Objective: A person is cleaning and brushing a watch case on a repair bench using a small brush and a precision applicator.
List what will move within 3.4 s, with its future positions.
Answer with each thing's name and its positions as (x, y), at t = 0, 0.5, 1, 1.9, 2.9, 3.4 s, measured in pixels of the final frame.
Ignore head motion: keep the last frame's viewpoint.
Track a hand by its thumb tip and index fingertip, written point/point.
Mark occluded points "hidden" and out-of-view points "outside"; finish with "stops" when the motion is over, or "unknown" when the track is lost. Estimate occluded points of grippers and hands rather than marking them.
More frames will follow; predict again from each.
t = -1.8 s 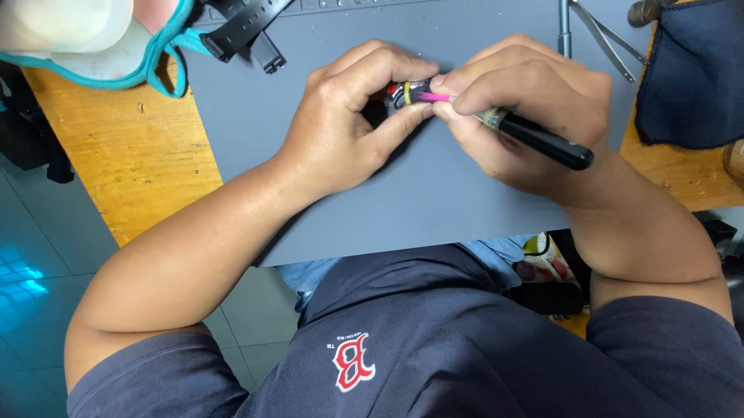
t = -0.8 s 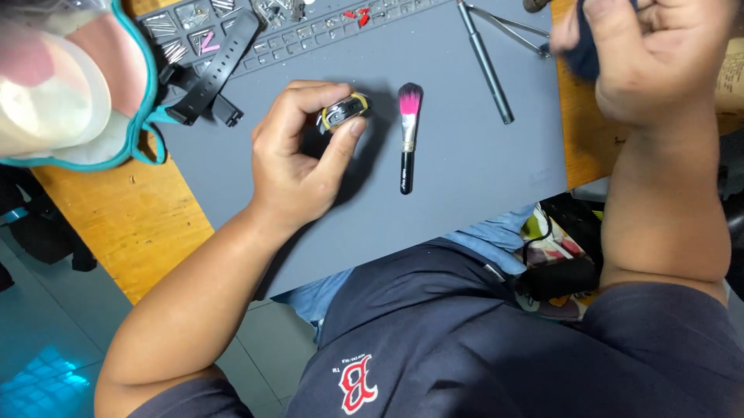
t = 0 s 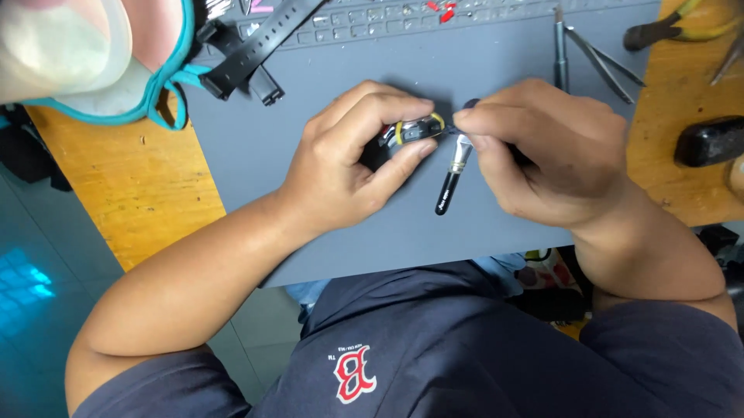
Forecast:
black watch case with yellow bands: (413, 131) (414, 141) (414, 144) (414, 150) (402, 144) (405, 142)
left hand: (432, 142)/(426, 111) (427, 138)/(422, 115) (426, 141)/(423, 119) (426, 150)/(425, 123) (420, 144)/(413, 121) (419, 146)/(415, 121)
right hand: (486, 119)/(463, 122) (468, 122)/(455, 126) (461, 124)/(456, 124) (444, 131)/(447, 142) (425, 128)/(439, 130) (435, 130)/(437, 134)

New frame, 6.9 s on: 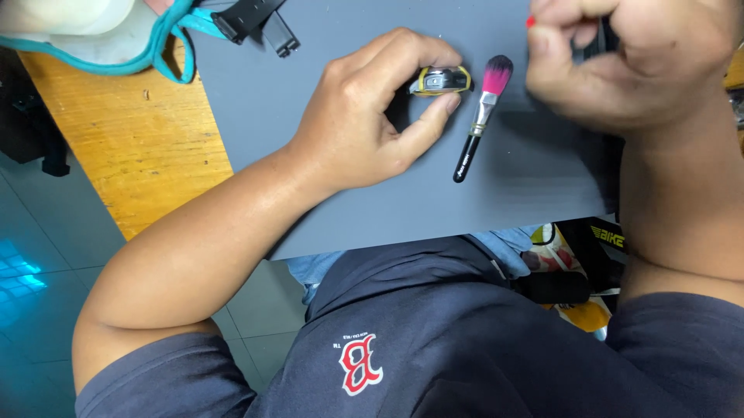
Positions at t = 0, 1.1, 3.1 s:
black watch case with yellow bands: (441, 81) (453, 76) (463, 79)
small red watch button: (531, 21) (488, 67) (539, 80)
left hand: (453, 90)/(454, 69) (470, 82)/(463, 58) (476, 88)/(477, 67)
right hand: (552, 9)/(553, 38) (496, 65)/(509, 16) (546, 66)/(557, 68)

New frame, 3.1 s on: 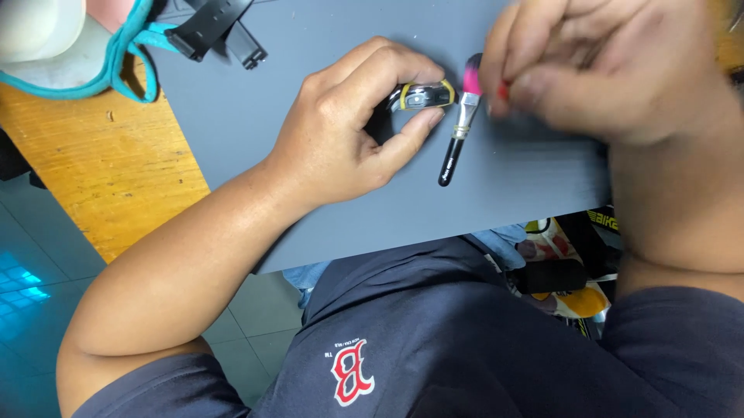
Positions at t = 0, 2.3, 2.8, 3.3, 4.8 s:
black watch case with yellow bands: (422, 96) (415, 114) (415, 110) (419, 105) (389, 126)
small red watch button: (503, 91) hidden hidden hidden (447, 73)
left hand: (437, 105)/(436, 83) (423, 123)/(431, 101) (427, 119)/(429, 99) (432, 110)/(433, 91) (428, 91)/(432, 74)

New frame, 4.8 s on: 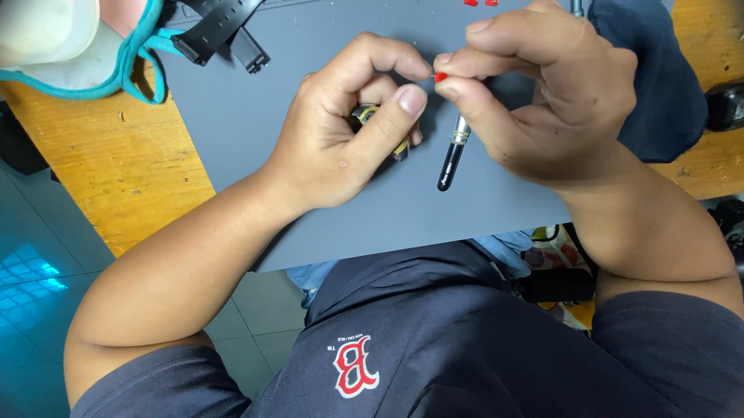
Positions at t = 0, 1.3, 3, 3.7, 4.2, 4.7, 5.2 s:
black watch case with yellow bands: (379, 128) (367, 106) (348, 107) (350, 98) (339, 94) (341, 95) (344, 107)
pink-bristled brush with black handle: (460, 132) (502, 48) outside (491, 2) (544, 29) (500, 34) (529, 27)
small red watch button: (439, 77) (405, 53) (387, 58) (389, 55) (380, 50) hidden hidden
left hand: (417, 93)/(422, 78) (395, 61)/(398, 69) (376, 67)/(381, 76) (381, 64)/(386, 72) (373, 57)/(375, 69) (384, 67)/(380, 75) (386, 82)/(387, 89)
right hand: (442, 62)/(485, 37) (521, 53)/(516, 42) outside outside outside (555, 8)/outside outside/(584, 10)

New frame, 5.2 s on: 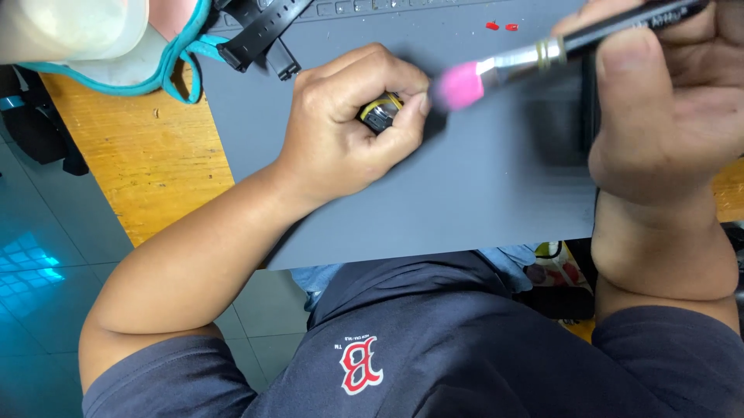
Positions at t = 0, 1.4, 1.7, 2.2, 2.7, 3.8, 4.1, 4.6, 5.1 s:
black watch case with yellow bands: (381, 111) (383, 112) (382, 114) (385, 113) (380, 112) (412, 101) (415, 97) (417, 103) (417, 94)
pink-bristled brush with black handle: (558, 49) (571, 49) (554, 68) (560, 40) (454, 143) stops
small red watch button: hidden (428, 87) (431, 91) (436, 98) (439, 94) (453, 99) (445, 100) (443, 102) (439, 87)
left hand: (422, 91)/(423, 98) (415, 84)/(415, 108) (412, 84)/(415, 104) (427, 100)/(420, 109) (430, 97)/(430, 106) (408, 110)/(421, 89) (423, 99)/(424, 83) (423, 102)/(433, 87) (428, 99)/(432, 78)
right hand: (609, 26)/(610, 36) (613, 56)/(646, 20) (604, 61)/(636, 26) (612, 30)/(596, 26) (463, 125)/(452, 85) (464, 97)/(463, 88) (453, 98)/(451, 88) (452, 96)/(451, 93) (455, 88)/(447, 81)

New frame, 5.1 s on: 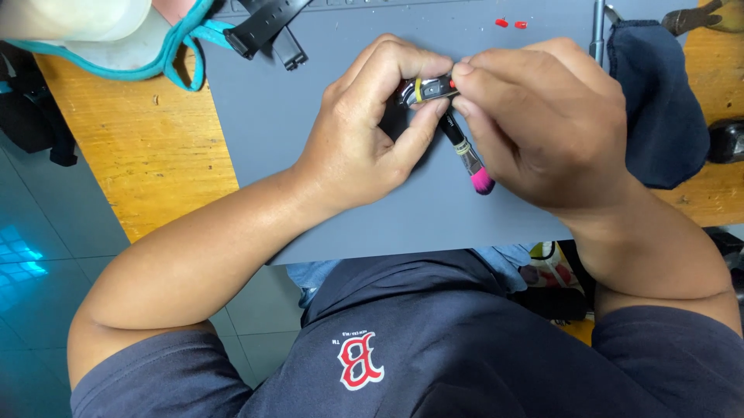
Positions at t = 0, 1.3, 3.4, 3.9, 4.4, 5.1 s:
black watch case with yellow bands: (430, 89) (430, 91) (421, 93) (410, 96) (414, 94) (416, 94)
small red watch button: (452, 84) (455, 82) (439, 93) (425, 100) stops
small red watch button: (521, 24) (521, 24) (473, 32) (461, 89) (489, 42) hidden
left hand: (440, 95)/(446, 74) (446, 99)/(447, 65) (422, 103)/(428, 78) (460, 90)/(456, 74) (455, 101)/(447, 69) (456, 99)/(449, 73)
right hand: (468, 85)/(460, 78) (469, 105)/(465, 86) (490, 24)/(482, 26) (475, 76)/(468, 88) (513, 26)/(507, 48) (522, 43)/(513, 53)

